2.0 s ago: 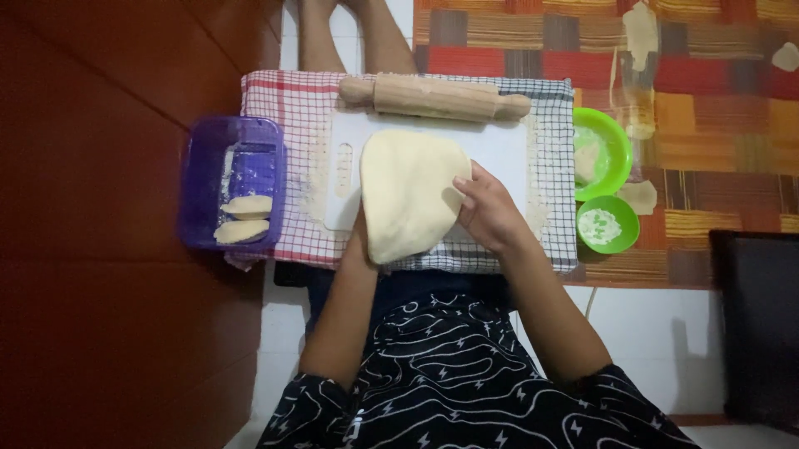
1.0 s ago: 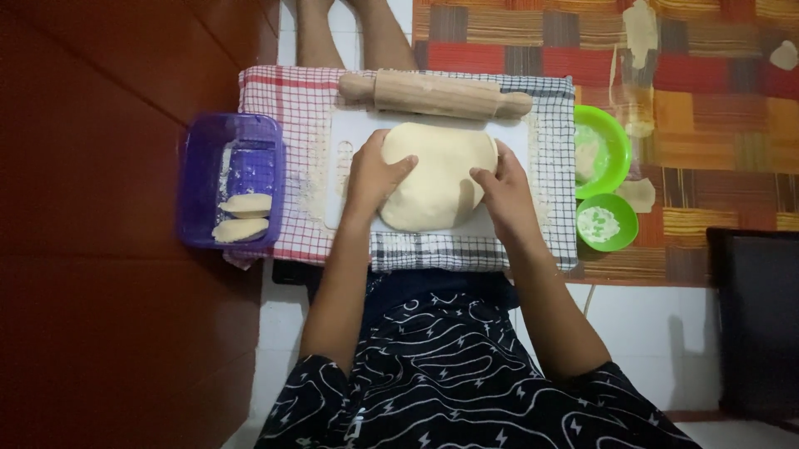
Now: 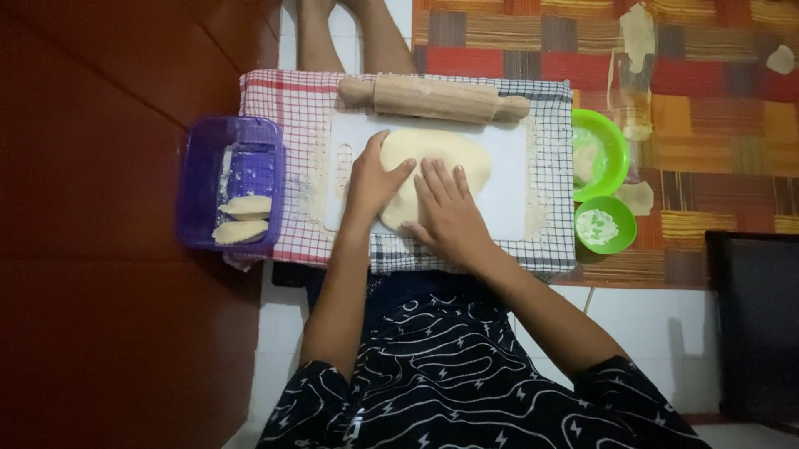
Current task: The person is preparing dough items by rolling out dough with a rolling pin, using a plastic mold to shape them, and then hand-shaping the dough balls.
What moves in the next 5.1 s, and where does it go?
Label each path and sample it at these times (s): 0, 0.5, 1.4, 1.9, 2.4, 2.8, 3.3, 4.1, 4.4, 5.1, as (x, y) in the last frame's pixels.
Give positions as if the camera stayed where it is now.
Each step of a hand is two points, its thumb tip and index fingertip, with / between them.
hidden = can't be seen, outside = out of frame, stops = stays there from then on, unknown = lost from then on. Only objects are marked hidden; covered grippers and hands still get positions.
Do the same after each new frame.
sheet of pale dough: (432, 172) (431, 182) (437, 191) (441, 197) (443, 197) (446, 198) (459, 181) (461, 172) (443, 176) (446, 207)
left hand: (414, 164)/(389, 134) (453, 229)/(415, 155) (457, 238)/(437, 187) (459, 243)/(440, 188) (457, 244)/(437, 194) (455, 244)/(440, 193) (459, 235)/(450, 174) (472, 225)/(456, 186) (440, 178)/(426, 152) (435, 201)/(439, 196)
right hand: (405, 218)/(416, 172) (424, 138)/(436, 131) (427, 129)/(440, 134) (426, 137)/(443, 144) (423, 141)/(445, 156) (424, 140)/(446, 159) (466, 117)/(466, 126) (490, 138)/(485, 147) (465, 192)/(463, 172) (422, 256)/(435, 215)

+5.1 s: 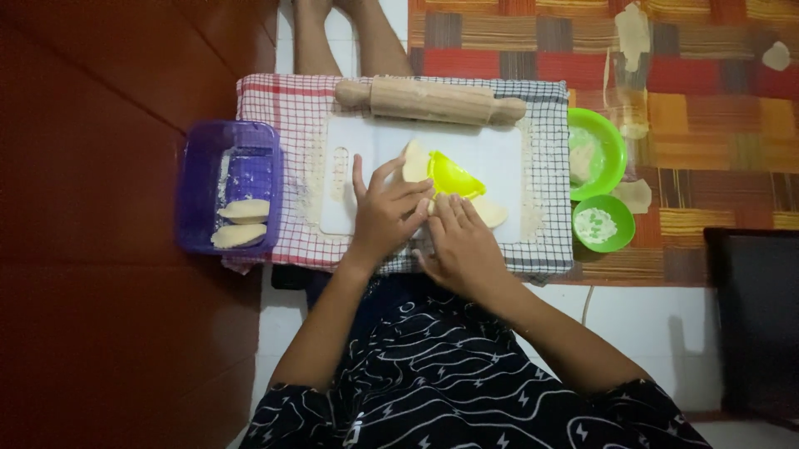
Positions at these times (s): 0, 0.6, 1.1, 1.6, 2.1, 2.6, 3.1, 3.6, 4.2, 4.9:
sheet of pale dough: (443, 203) (435, 207) (444, 212) (440, 208) (434, 196) (413, 178) (414, 181) (420, 166) (443, 176) (420, 183)
yellow plastic dumpling mold: (454, 177) (449, 183) (445, 182) (448, 178) (450, 164) (439, 181) (476, 147) (497, 147) (490, 150) (411, 154)
left hand: (432, 198)/(435, 192) (424, 202)/(431, 193) (423, 205)/(432, 192) (413, 184)/(410, 162) (417, 177)/(418, 143) (415, 162)/(399, 132) (392, 156)/(364, 133) (430, 165)/(412, 135) (458, 199)/(436, 146) (395, 149)/(402, 136)
right hand: (419, 253)/(431, 212) (451, 196)/(457, 177) (432, 173)/(436, 153) (436, 169)/(438, 142) (439, 156)/(445, 124) (427, 187)/(423, 153) (479, 133)/(491, 105) (513, 121)/(516, 102) (509, 126)/(511, 108) (436, 149)/(443, 116)

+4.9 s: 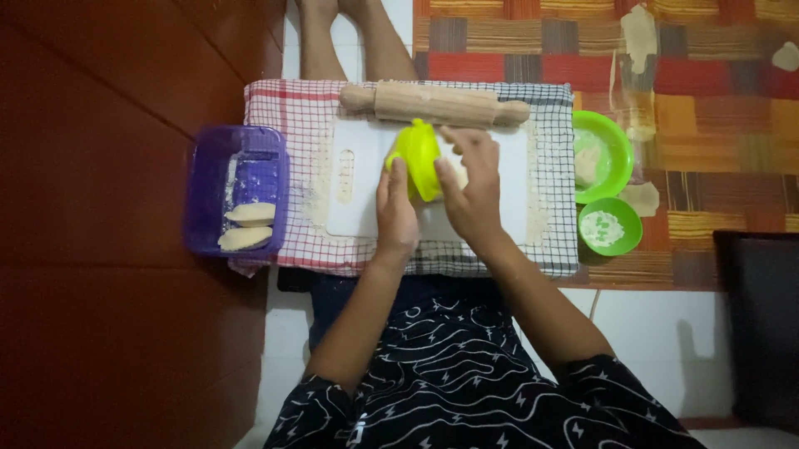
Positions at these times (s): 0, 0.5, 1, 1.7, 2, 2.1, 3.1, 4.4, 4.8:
yellow plastic dumpling mold: (416, 158) (412, 153) (414, 150) (400, 147) (380, 153) (364, 143) (281, 102) stops
crimped dumpling: hidden (410, 153) (400, 156) (408, 173) (434, 155) (443, 150) (460, 160) (422, 160) (229, 138)
left hand: (399, 154)/(406, 140) (390, 154)/(386, 130) (363, 151)/(374, 128) (371, 155)/(385, 128) (328, 137)/(347, 121) (308, 124)/(326, 113) (247, 74)/(248, 72) (426, 185)/(419, 154) (252, 156)/(235, 127)
right hand: (440, 153)/(447, 120) (435, 168)/(434, 150) (456, 149)/(457, 138) (412, 176)/(413, 152) (442, 161)/(442, 135) (458, 151)/(456, 127) (480, 161)/(472, 138) (462, 159)/(457, 135) (515, 130)/(513, 124)

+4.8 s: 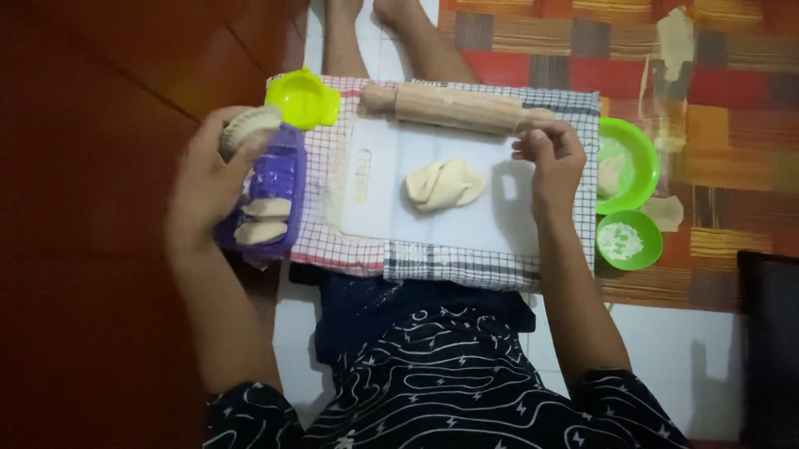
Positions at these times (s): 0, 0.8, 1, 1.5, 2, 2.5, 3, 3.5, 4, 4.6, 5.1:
crimped dumpling: (250, 130) (268, 184) (270, 185) (269, 180) (268, 178) (269, 179) (269, 178) (268, 181) (269, 173) (269, 152) (267, 149)
left hand: (271, 148)/(256, 119) (263, 200)/(272, 179) (265, 196)/(275, 180) (265, 213)/(265, 184) (274, 217)/(271, 199) (275, 217)/(271, 200) (277, 213)/(272, 199) (267, 196)/(257, 170) (265, 188)/(264, 169) (265, 176)/(256, 156) (276, 223)/(274, 198)

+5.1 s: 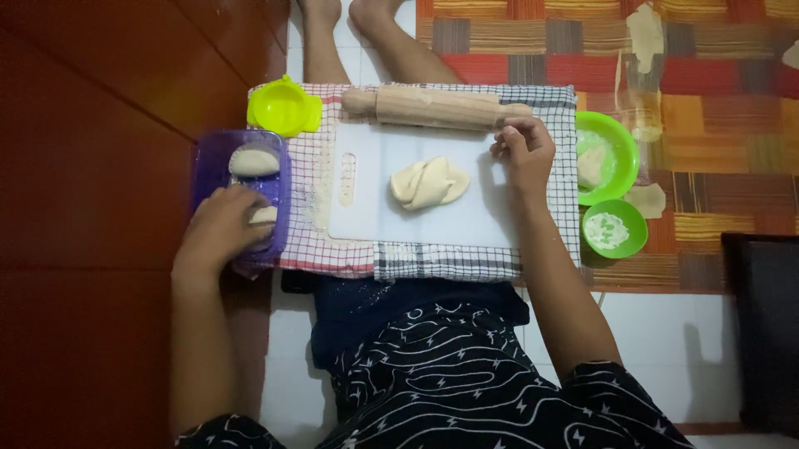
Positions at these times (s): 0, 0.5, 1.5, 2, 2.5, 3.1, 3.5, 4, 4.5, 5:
crimped dumpling: (253, 162) (253, 162) (253, 162) (253, 162) (253, 162) (253, 162) (258, 163) (257, 166) (260, 191) (245, 202)
crimped dumpling: (261, 215) (262, 212) (259, 192) (255, 197) (253, 209) (258, 217) (248, 223) stops
left hand: (267, 234)/(265, 209) (269, 229)/(265, 211) (259, 199)/(256, 183) (257, 218)/(253, 195) (254, 232)/(254, 209) (252, 234)/(256, 216) (247, 185)/(246, 170) (264, 181)/(235, 158) (256, 208)/(257, 186) (354, 190)/(350, 167)
right hand: (508, 127)/(506, 122) (509, 127)/(507, 122) (510, 126)/(509, 122) (510, 125)/(508, 122) (511, 128)/(508, 122) (510, 128)/(507, 123) (510, 129)/(508, 125) (510, 130)/(508, 124) (497, 136)/(497, 128) (427, 206)/(426, 161)

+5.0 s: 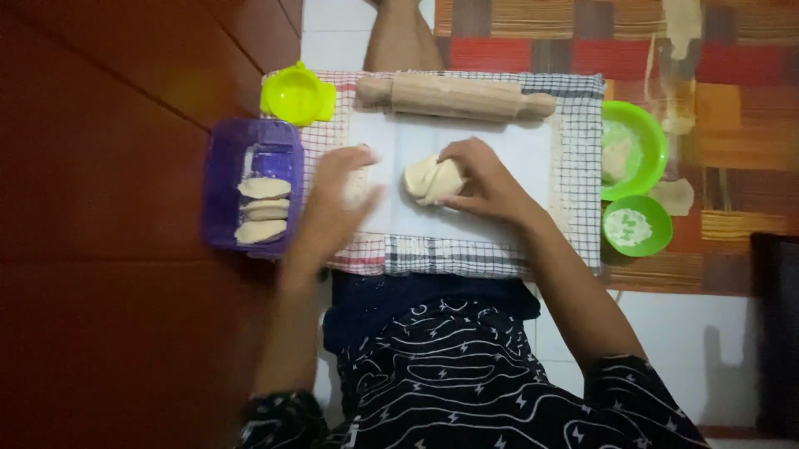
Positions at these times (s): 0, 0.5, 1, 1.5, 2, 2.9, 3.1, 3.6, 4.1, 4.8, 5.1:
sheet of pale dough: (434, 180) (435, 185) (443, 171) (438, 174) (452, 172) (436, 169) (438, 171) (436, 195) (438, 199) (435, 188) (440, 196)
left hand: (366, 183)/(363, 160) (445, 207)/(426, 172) (463, 194)/(445, 155) (429, 151)/(435, 136) (466, 175)/(459, 129) (439, 191)/(433, 128) (458, 180)/(445, 139) (421, 174)/(455, 161) (464, 192)/(462, 178) (399, 148)/(447, 158) (427, 161)/(455, 161)
right hand: (438, 201)/(439, 155) (440, 212)/(440, 158) (449, 190)/(450, 153) (469, 175)/(443, 153) (447, 181)/(438, 149) (435, 195)/(436, 141) (438, 187)/(445, 158) (453, 183)/(426, 170) (435, 196)/(430, 168) (438, 200)/(432, 154) (440, 193)/(438, 159)

